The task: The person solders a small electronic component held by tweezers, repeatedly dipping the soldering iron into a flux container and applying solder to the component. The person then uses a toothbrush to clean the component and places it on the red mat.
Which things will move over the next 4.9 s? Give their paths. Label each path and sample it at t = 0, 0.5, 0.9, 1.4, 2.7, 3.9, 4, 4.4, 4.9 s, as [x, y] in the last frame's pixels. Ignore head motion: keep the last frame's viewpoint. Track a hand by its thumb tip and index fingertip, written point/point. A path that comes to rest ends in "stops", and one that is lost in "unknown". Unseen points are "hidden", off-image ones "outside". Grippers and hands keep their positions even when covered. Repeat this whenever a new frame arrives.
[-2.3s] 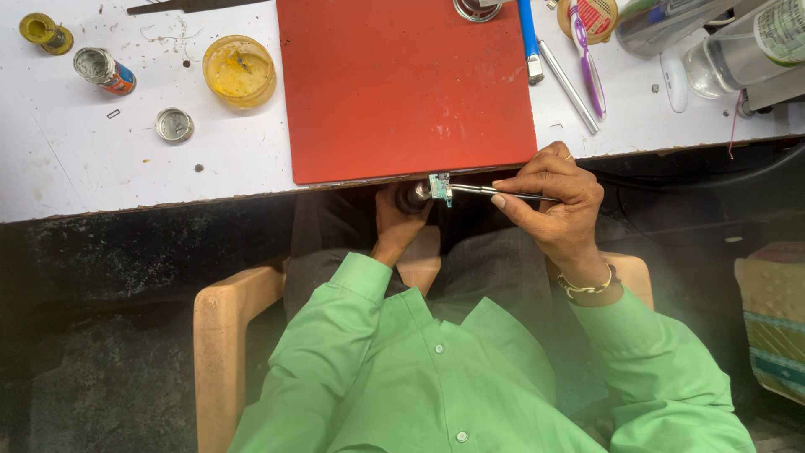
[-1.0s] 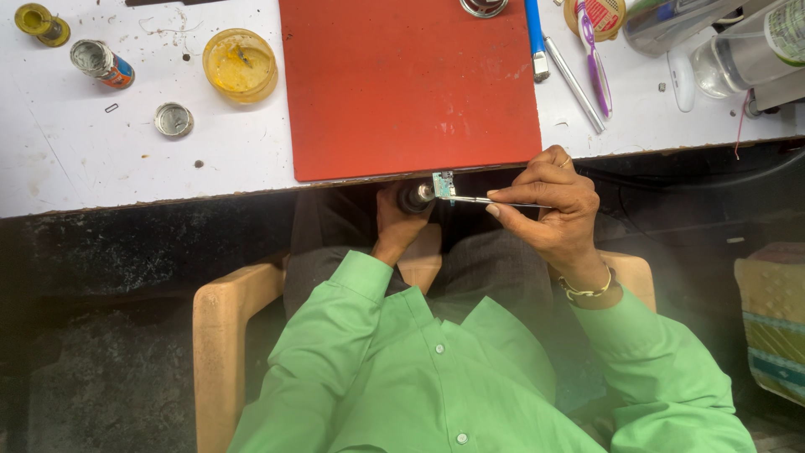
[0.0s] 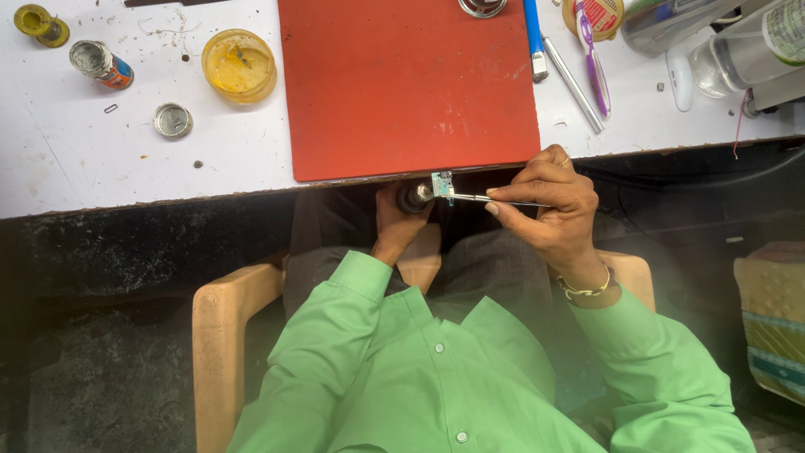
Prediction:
black hot air gun with metal nozzle: [416, 196] [416, 196] [415, 196] [415, 196] [415, 198] [417, 202] [419, 207] [424, 220] [424, 227]
left hand: [435, 197]/[423, 179] [436, 198]/[424, 179] [435, 198]/[422, 178] [435, 199]/[423, 179] [435, 197]/[423, 178] [435, 203]/[421, 181] [435, 208]/[423, 184] [436, 217]/[421, 198] [434, 224]/[421, 204]
right hand: [489, 208]/[496, 195] [489, 206]/[494, 194] [486, 207]/[493, 195] [485, 206]/[492, 194] [486, 205]/[492, 193] [501, 201]/[509, 183] [504, 202]/[514, 181] [507, 213]/[516, 191] [500, 222]/[508, 199]

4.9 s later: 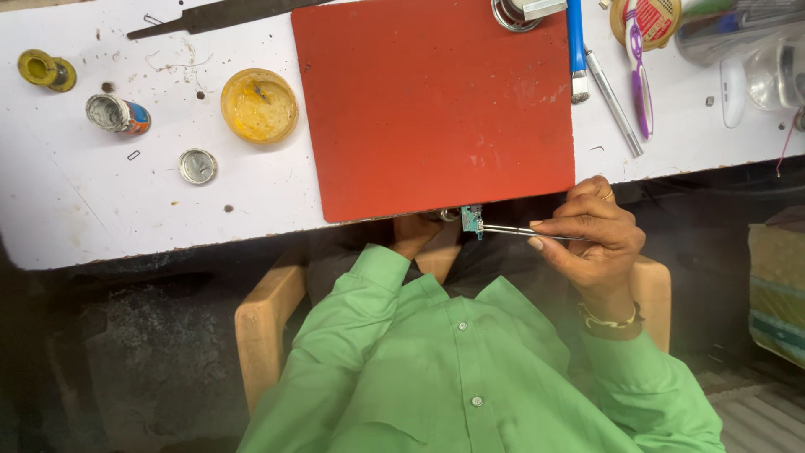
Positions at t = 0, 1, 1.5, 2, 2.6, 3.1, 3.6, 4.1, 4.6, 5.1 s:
metal tweezers: [533, 234] [532, 229] [533, 230] [531, 230] [521, 222] [520, 222] [520, 222] [525, 225] [522, 232] [519, 232]
right hand: [528, 241]/[538, 222] [530, 238]/[542, 220] [530, 238]/[541, 220] [527, 239]/[538, 221] [517, 231]/[525, 214] [515, 229]/[523, 215] [516, 229]/[524, 215] [519, 231]/[527, 215] [519, 239]/[526, 224] [516, 240]/[524, 226]

